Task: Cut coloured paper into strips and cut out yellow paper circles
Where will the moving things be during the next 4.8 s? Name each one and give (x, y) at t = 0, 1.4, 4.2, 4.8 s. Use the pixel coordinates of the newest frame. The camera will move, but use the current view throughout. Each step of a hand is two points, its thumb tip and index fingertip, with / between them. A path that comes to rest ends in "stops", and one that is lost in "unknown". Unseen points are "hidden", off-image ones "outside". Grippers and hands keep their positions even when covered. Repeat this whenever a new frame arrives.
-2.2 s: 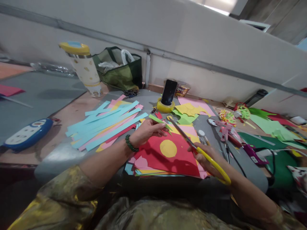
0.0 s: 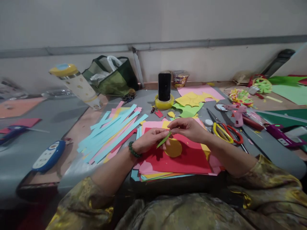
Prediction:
green paper strip: (165, 139) (169, 130) (138, 122) (138, 122)
left hand: (173, 132)/(171, 140) (168, 127)/(164, 132) (137, 120)/(134, 113) (131, 112)/(131, 112)
right hand: (170, 131)/(169, 130) (174, 123)/(175, 117) unknown

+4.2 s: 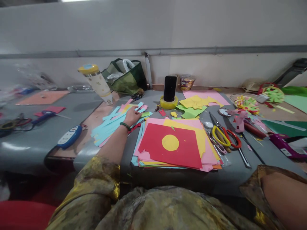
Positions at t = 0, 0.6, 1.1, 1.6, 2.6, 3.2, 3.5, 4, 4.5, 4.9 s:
left hand: (142, 116)/(140, 109) (137, 109)/(137, 108) (115, 105)/(111, 104) (134, 119)/(131, 106) (136, 124)/(133, 111) (132, 119)/(131, 116) stops

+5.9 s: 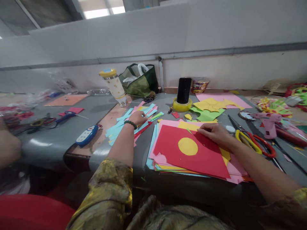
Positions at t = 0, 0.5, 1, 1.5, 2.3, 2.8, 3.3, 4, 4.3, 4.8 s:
pink paper strip: hidden hidden hidden (147, 118) (148, 117) (158, 97) (230, 106) (186, 124) (181, 129) (180, 135)
left hand: (145, 118)/(145, 117) (145, 119)/(145, 117) (144, 119)/(145, 117) (146, 117)/(145, 115) (147, 117)/(145, 114) (147, 111)/(145, 109) (171, 86)/(195, 92) (190, 124)/(194, 125) (185, 112)/(189, 116) (193, 121)/(192, 123)
right hand: (196, 129)/(200, 136) (196, 129)/(200, 136) (196, 130)/(200, 136) (192, 132)/(200, 136) (151, 108)/(153, 107) (170, 77)/(170, 80) (232, 55)/(231, 68) (202, 103)/(202, 104) (187, 119)/(185, 122) (188, 113)/(187, 111)

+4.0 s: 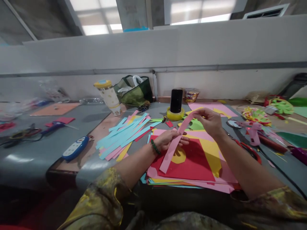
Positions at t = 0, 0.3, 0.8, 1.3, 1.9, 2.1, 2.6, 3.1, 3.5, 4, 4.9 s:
pink paper strip: (178, 134) (174, 139) (173, 145) (175, 143) (172, 132) (174, 134) (168, 131) (173, 141) (178, 136) (175, 141) (176, 137)
left hand: (182, 134)/(186, 134) (177, 122)/(182, 126) (185, 131)/(184, 133) (187, 131)/(183, 136) (176, 123)/(175, 125) (178, 124)/(177, 126) (168, 121)/(169, 120) (182, 128)/(180, 130) (186, 129)/(185, 135) (187, 130)/(185, 136) (188, 133)/(186, 138)
right hand: (192, 113)/(193, 114) (179, 129)/(178, 133) (180, 123)/(180, 121) (181, 121)/(182, 119) (175, 134)/(172, 133) (175, 133)/(176, 136) (171, 142)/(175, 147) (177, 126)/(179, 121) (183, 119)/(185, 120) (182, 122)/(179, 126) (184, 124)/(186, 117)

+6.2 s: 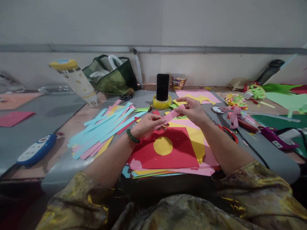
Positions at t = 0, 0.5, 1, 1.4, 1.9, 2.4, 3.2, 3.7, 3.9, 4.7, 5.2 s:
pink paper strip: (166, 119) (165, 122) (162, 124) (163, 121) (163, 126) (162, 126) (163, 119) (166, 117) (164, 125) (157, 128) (166, 113)
left hand: (171, 119)/(168, 124) (171, 117)/(169, 126) (168, 111)/(169, 127) (170, 115)/(169, 123) (170, 123)/(166, 127) (170, 125)/(166, 128) (169, 117)/(163, 121) (170, 119)/(164, 121) (168, 113)/(165, 121) (170, 120)/(167, 128) (170, 118)/(165, 120)
right hand: (172, 109)/(175, 102) (170, 111)/(174, 102) (170, 113)/(173, 104) (170, 112)/(174, 104) (170, 113)/(173, 104) (174, 107)/(175, 103) (165, 115)/(168, 111) (165, 118)/(167, 117) (169, 117)/(165, 119) (166, 120)/(167, 121) (173, 111)/(177, 109)

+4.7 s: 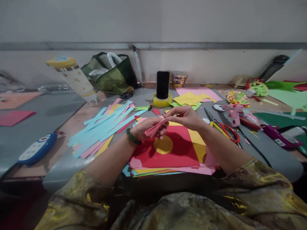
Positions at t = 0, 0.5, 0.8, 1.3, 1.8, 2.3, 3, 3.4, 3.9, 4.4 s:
pink paper strip: (156, 127) (166, 112) (168, 112) (168, 112) (170, 110) (172, 112) (168, 112) (169, 112) (167, 116) (157, 114)
left hand: (170, 119)/(167, 126) (170, 116)/(165, 118) (170, 116)/(167, 118) (171, 115)/(169, 118) (165, 114)/(169, 114) (167, 115)/(170, 115) (171, 114)/(171, 119) (169, 114)/(168, 119) (172, 123)/(171, 122) (167, 110)/(161, 118)
right hand: (165, 118)/(167, 120) (173, 109)/(177, 108) (170, 114)/(173, 106) (170, 113)/(173, 105) (170, 112)/(174, 105) (174, 110)/(174, 111) (174, 107)/(176, 109) (173, 107)/(179, 110) (167, 116)/(171, 119) (202, 108)/(202, 111)

